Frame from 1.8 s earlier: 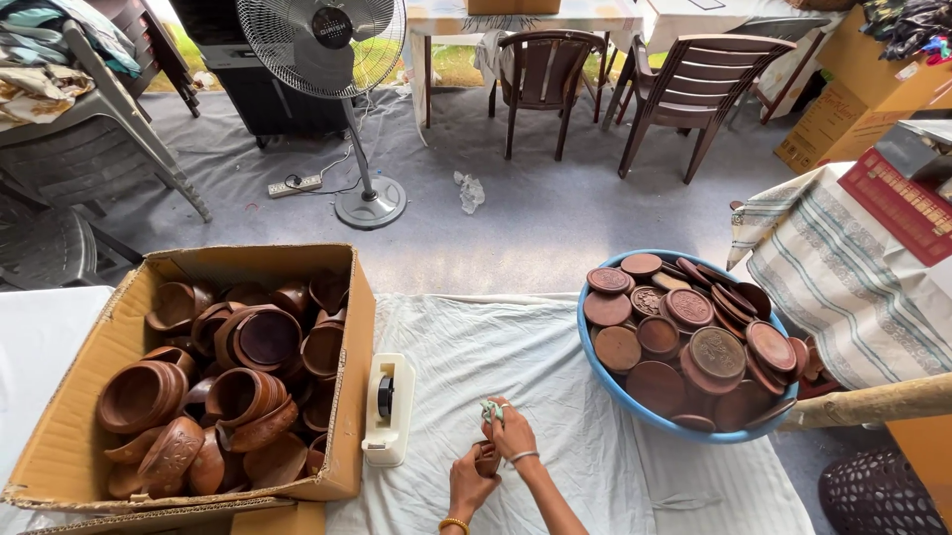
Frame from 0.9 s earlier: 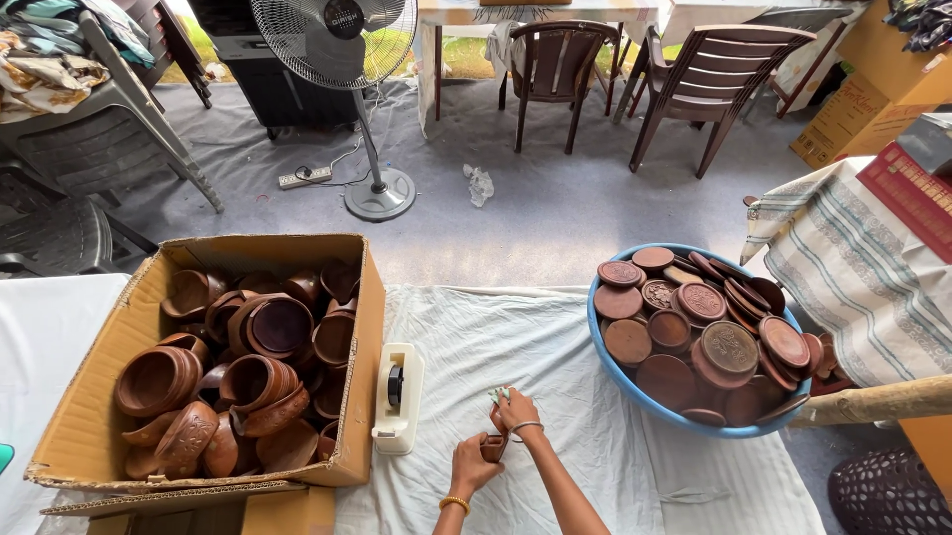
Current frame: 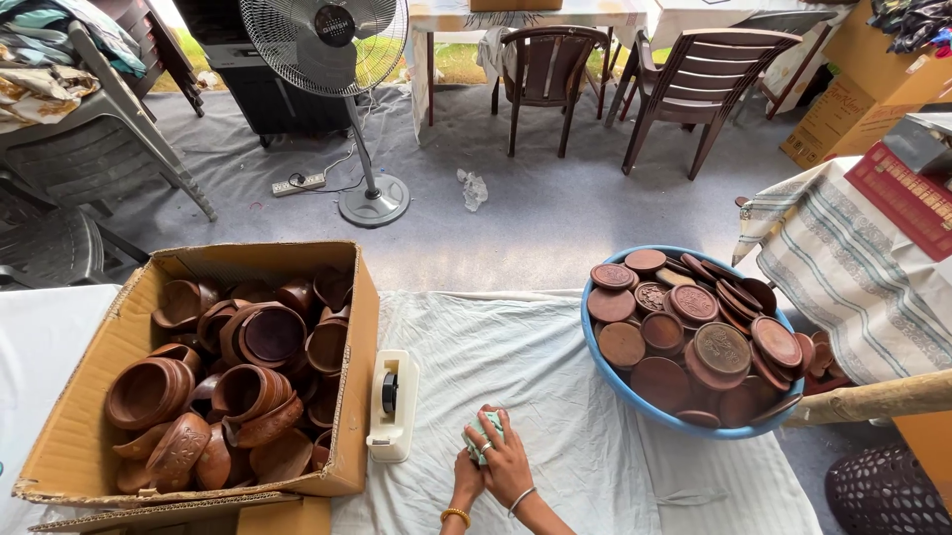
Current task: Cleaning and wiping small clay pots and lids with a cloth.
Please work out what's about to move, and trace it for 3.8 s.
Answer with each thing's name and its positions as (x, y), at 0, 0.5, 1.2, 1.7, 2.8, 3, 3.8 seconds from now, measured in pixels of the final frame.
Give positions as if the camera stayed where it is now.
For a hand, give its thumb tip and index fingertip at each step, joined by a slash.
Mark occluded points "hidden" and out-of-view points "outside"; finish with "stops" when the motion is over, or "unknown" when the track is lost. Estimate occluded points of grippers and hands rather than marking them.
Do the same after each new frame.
light green cloth: (482, 437) (499, 415) (511, 416) (478, 445) (503, 433) (480, 435) (572, 456)
brown notched round pot: (488, 428) (483, 443) (487, 435) (484, 445) (485, 452) (478, 457) (476, 414)
left hand: (493, 450)/(488, 448) (492, 472)/(486, 472) (499, 464)/(488, 457) (450, 431)/(474, 430) (452, 437)/(475, 438) (451, 438)/(474, 439) (500, 442)/(485, 405)
right hand: (482, 453)/(467, 424) (496, 408)/(498, 419) (510, 412)/(510, 413) (481, 452)/(473, 430) (501, 437)/(498, 413) (483, 440)/(474, 414) (575, 467)/(575, 441)

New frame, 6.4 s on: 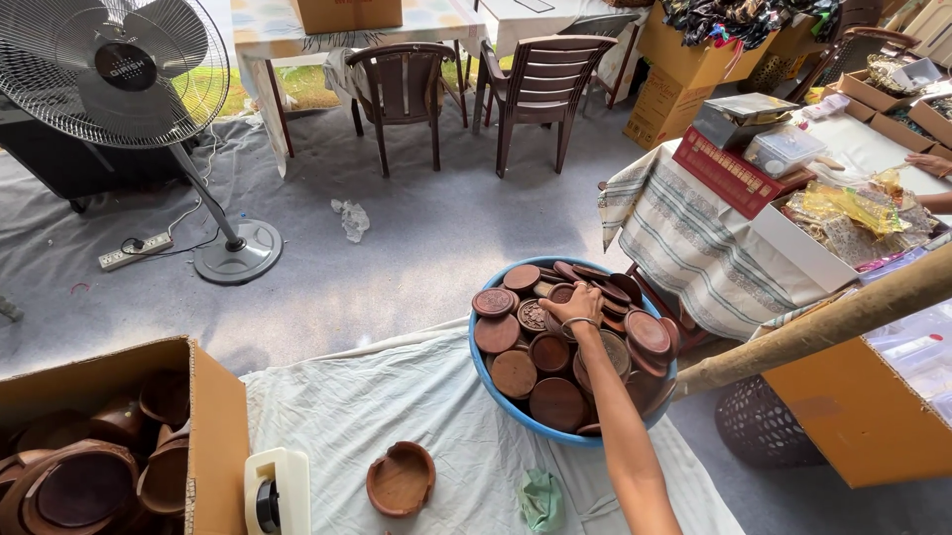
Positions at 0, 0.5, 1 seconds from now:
round reddish-brown lid: (567, 299) (570, 310) (471, 360)
right hand: (539, 302)/(580, 282) (542, 322)/(583, 294) (465, 393)/(459, 337)

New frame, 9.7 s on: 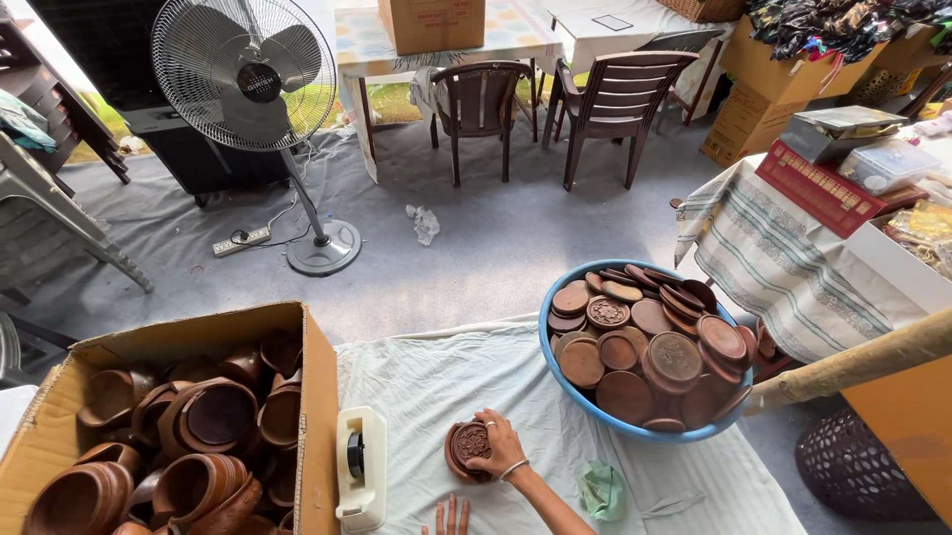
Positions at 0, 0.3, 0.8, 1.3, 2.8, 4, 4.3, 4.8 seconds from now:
light green cloth: (601, 490) (601, 490) (601, 490) (601, 490) (601, 490) (587, 481) (489, 464) (476, 477)
round reddish-brown lid: hidden hidden hidden (480, 434) (504, 475) (476, 496) stops
stack of dark carved lids: (472, 443) (469, 441) (469, 444) (478, 429) (551, 438) stops
left hand: (477, 511)/(468, 484) (487, 513)/(471, 481) (493, 519)/(473, 485) (492, 529)/(471, 488) (485, 520)/(470, 493) (471, 508)/(470, 500) (481, 511)/(482, 505) (479, 511)/(481, 502)
right hand: (470, 457)/(481, 410) (480, 479)/(456, 411) (490, 478)/(457, 412) (478, 464)/(472, 399) (484, 500)/(522, 438) (573, 487)/(590, 465) (494, 477)/(495, 454) (489, 491)/(473, 462)

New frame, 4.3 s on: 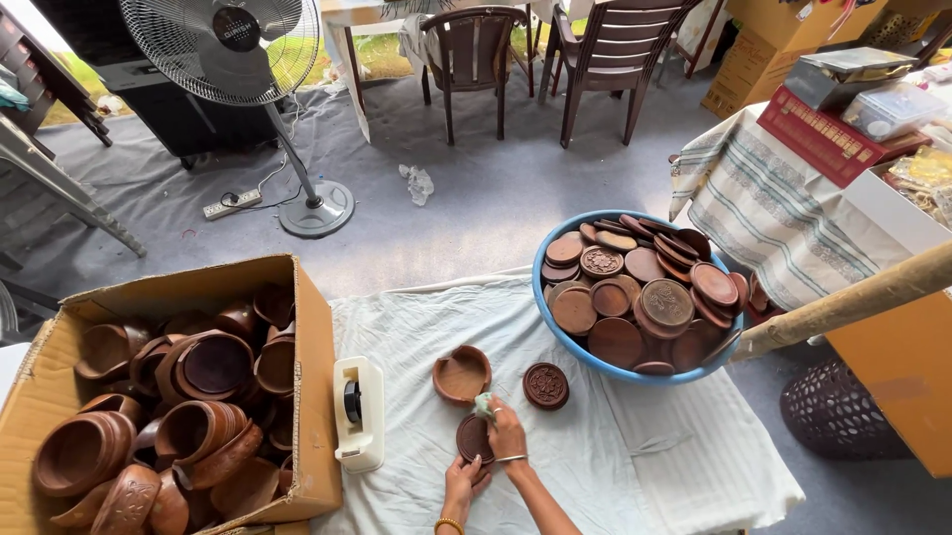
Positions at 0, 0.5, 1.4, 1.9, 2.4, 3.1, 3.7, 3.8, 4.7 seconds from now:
light green cloth: (485, 406) (473, 418) (475, 408) (484, 413) (452, 441) (458, 428) (453, 447) (459, 434) (463, 418)
right hand: (492, 421)/(492, 400) (487, 433)/(471, 408) (483, 425)/(467, 401) (496, 424)/(481, 402) (472, 439)/(449, 422) (470, 436)/(447, 414) (475, 447)/(446, 419) (478, 444)/(448, 418) (475, 439)/(453, 407)

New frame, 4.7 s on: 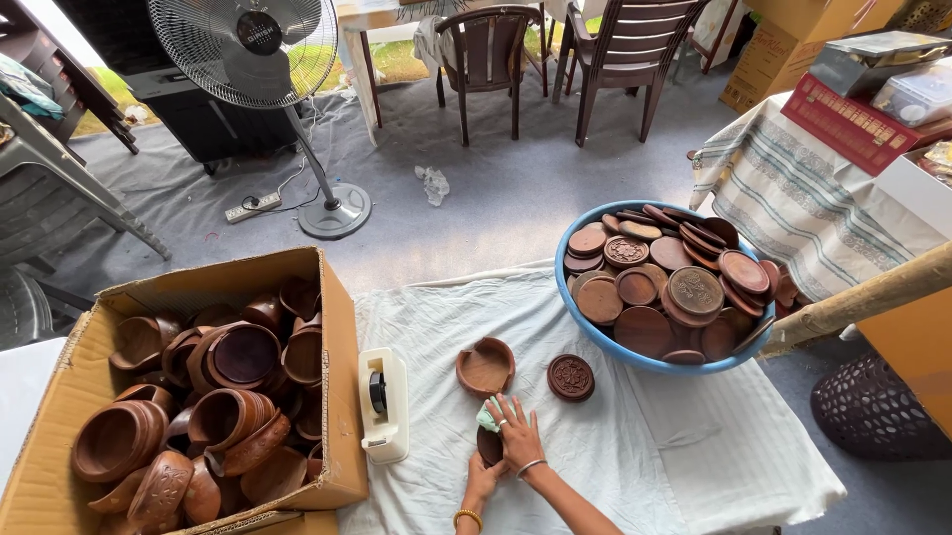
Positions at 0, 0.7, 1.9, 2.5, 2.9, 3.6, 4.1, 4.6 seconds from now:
light green cloth: (488, 419) (485, 421) (497, 410) (493, 409) (480, 420) (487, 407) (472, 437) (478, 420)
round reddish-brown lid: (489, 443) (489, 446) (486, 438) (489, 437) (486, 444) (485, 436) (492, 429) (493, 424)
right hand: (498, 441)/(476, 408) (497, 441)/(481, 409) (487, 424)/(501, 392) (507, 425)/(490, 400) (492, 434)/(480, 418) (495, 417)/(480, 405) (488, 468)/(463, 445) (484, 431)/(466, 410)

